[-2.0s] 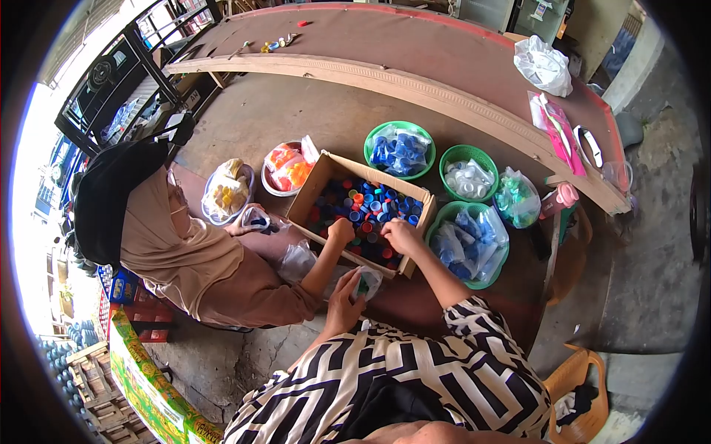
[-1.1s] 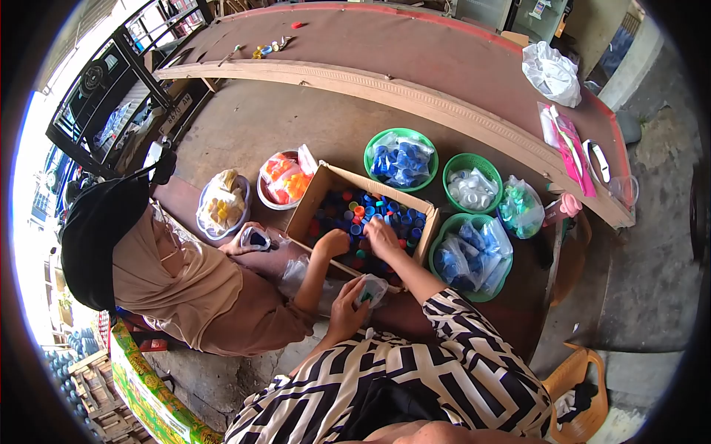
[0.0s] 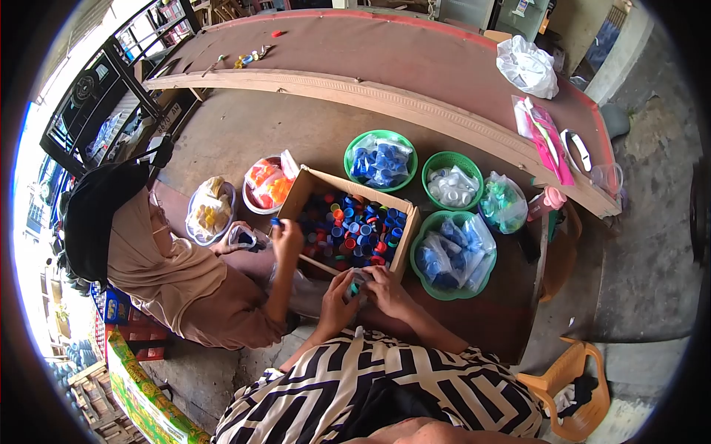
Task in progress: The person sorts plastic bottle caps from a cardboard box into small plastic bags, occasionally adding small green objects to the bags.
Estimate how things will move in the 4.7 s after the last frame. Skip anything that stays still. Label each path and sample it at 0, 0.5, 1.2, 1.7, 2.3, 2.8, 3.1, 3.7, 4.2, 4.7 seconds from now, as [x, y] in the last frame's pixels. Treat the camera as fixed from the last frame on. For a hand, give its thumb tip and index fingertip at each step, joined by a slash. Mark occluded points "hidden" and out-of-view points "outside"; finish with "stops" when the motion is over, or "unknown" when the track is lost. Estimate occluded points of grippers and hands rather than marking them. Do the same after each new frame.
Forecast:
clear plastic bag with green caps: [355, 285] [350, 299] [356, 289] [353, 285] [357, 293] [344, 301] [345, 300] [347, 289] [355, 295] [348, 304]
light green bottle cap: hidden hidden hidden hidden hidden hidden hidden [372, 230] [361, 287] hidden
left hand: [357, 295]/[353, 270] [347, 308]/[341, 282] [352, 300]/[349, 274] [351, 294]/[348, 266] [355, 300]/[350, 275] [347, 306]/[340, 283] [345, 309]/[338, 284] [347, 299]/[341, 272] [357, 300]/[353, 274] [348, 315]/[341, 289]
right hand: [365, 290]/[364, 284] [367, 240]/[368, 229] [369, 228]/[371, 226] [365, 221]/[367, 214] [365, 242]/[372, 235] [350, 300]/[348, 294] [370, 236]/[369, 228] [371, 233]/[376, 225] [366, 290]/[367, 279] [367, 264]/[364, 262]

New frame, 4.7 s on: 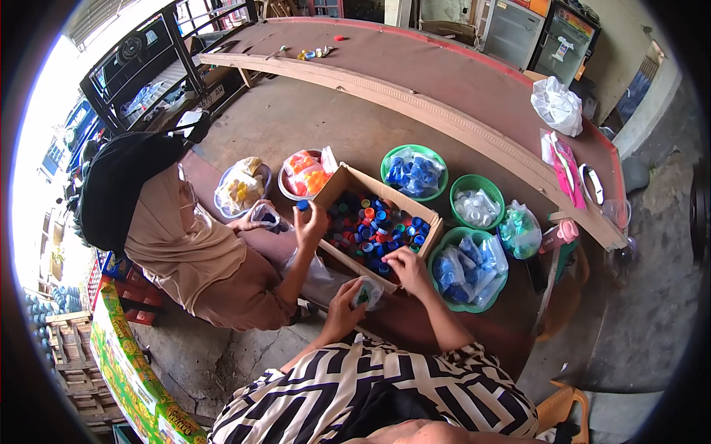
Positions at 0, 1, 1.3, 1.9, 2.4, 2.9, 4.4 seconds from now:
clear plastic bag with green caps: [366, 293] [373, 273] [370, 274] [368, 281] [367, 279] [366, 280] [392, 322]
teal bottle cap: hidden [390, 225] [372, 273] hidden hidden hidden hidden
left hand: [363, 303]/[362, 277] [370, 279]/[369, 257] [371, 280]/[370, 256] [367, 289]/[365, 263] [365, 285]/[363, 261] [363, 288]/[361, 262] [391, 338]/[393, 287]
right hand: [391, 258]/[388, 256] [392, 228]/[396, 227] [379, 272]/[377, 271] [411, 237]/[412, 240] [383, 253]/[387, 246] [358, 249]/[356, 248] [404, 328]/[408, 321]

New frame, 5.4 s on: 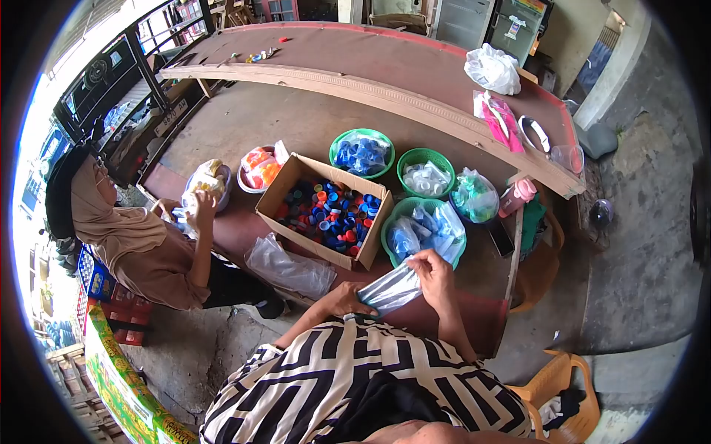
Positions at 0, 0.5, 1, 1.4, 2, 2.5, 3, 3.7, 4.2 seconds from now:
clear plastic bag with green caps: [389, 291] [402, 287] [394, 277] [390, 268] [402, 271] [386, 272] [384, 268] [377, 298] [377, 295]
left hand: [376, 311]/[374, 292] [376, 308]/[378, 288] [370, 294]/[366, 274] [371, 289]/[366, 275] [396, 274]/[400, 241] [374, 256]/[380, 252] [373, 249]/[372, 240] [353, 317]/[366, 300] [361, 314]/[369, 303]
right hand: [407, 261]/[412, 261] [465, 239]/[460, 240] [426, 254]/[423, 243] [447, 243]/[456, 221] [404, 268]/[402, 248] [406, 272]/[414, 265] [411, 259]/[418, 258] [385, 323]/[380, 302] [383, 321]/[378, 305]

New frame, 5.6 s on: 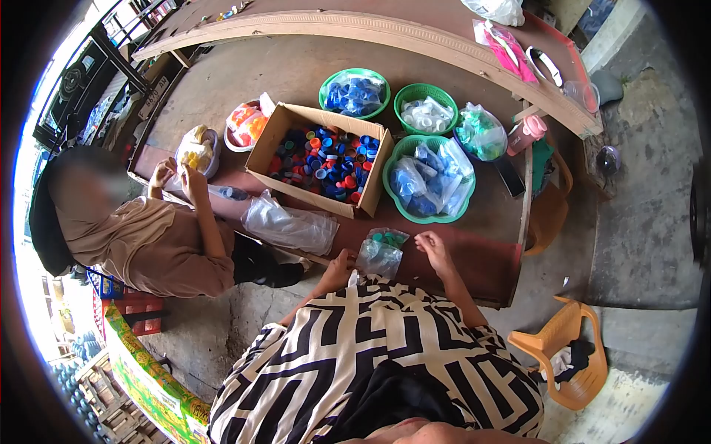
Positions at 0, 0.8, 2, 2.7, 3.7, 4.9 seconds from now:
left hand: [358, 266]/[353, 254] [361, 261]/[361, 249] [362, 255]/[367, 244] [364, 264]/[367, 258] [365, 267]/[367, 253] [370, 251]/[365, 245]
right hand: [416, 236]/[416, 235] [375, 244]/[387, 242] [391, 252]/[387, 241] [393, 267]/[391, 259] [385, 274]/[383, 258] [382, 259]/[383, 251]

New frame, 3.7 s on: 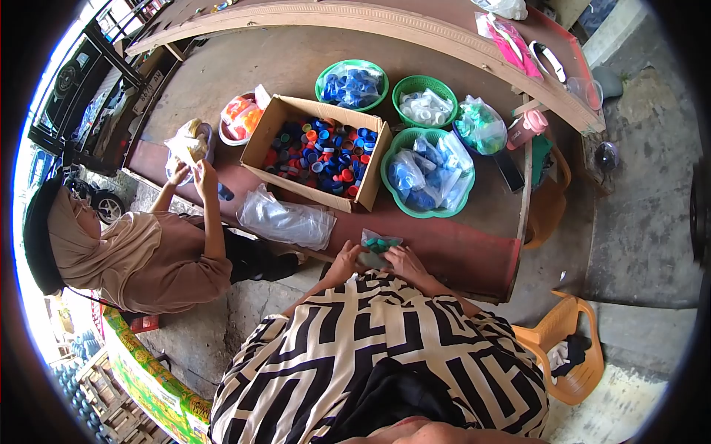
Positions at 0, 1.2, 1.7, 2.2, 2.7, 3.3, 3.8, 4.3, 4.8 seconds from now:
clear plastic bag with green caps: [380, 245] [376, 243] [379, 243] [379, 238] [377, 238] [365, 267] [323, 326] [372, 299] [494, 213]
left hand: [363, 262]/[364, 248] [368, 245]/[362, 239] [376, 239]/[371, 230] [375, 233]/[373, 230] [364, 239]/[355, 223] [360, 277]/[354, 251] [312, 331]/[309, 313] [309, 293]/[316, 284] [364, 267]/[367, 262]
right hand: [383, 269]/[381, 253] [380, 254]/[381, 246] [386, 235]/[390, 232] [379, 243]/[383, 227] [380, 246]/[383, 226] [363, 279]/[368, 255] [323, 334]/[338, 313] [374, 309]/[387, 294] [498, 215]/[505, 206]

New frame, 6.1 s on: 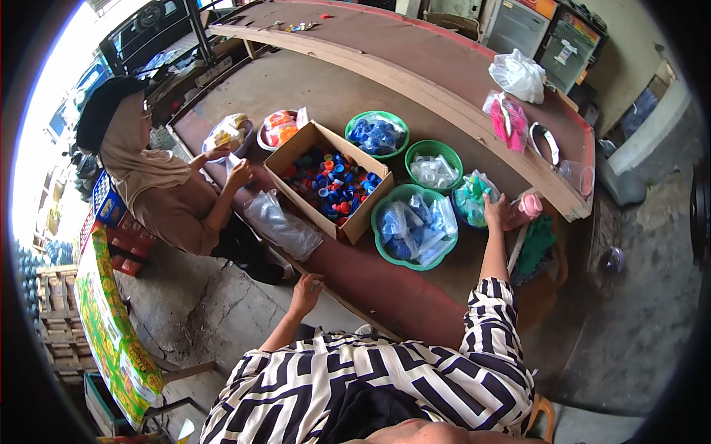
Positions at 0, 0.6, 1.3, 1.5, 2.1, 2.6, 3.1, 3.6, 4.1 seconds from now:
empty clear plastic bag: hidden [278, 221] [275, 218] [274, 217] [276, 272] [291, 339] [309, 379] [309, 366] [310, 350]
left hand: [322, 283]/[322, 276] [307, 250]/[306, 238] [295, 232]/[291, 230] [287, 242]/[287, 237] [242, 219]/[245, 221] [265, 308]/[258, 288] [302, 396]/[303, 381] [298, 359]/[296, 356] [304, 364]/[304, 362]
right hand: [484, 192]/[504, 192] [453, 257]/[461, 252] [306, 249]/[315, 228] [286, 247]/[296, 229] [311, 314]/[317, 311] [319, 370]/[320, 369] [305, 383]/[309, 386] [308, 373]/[315, 376] [308, 371]/[321, 368]

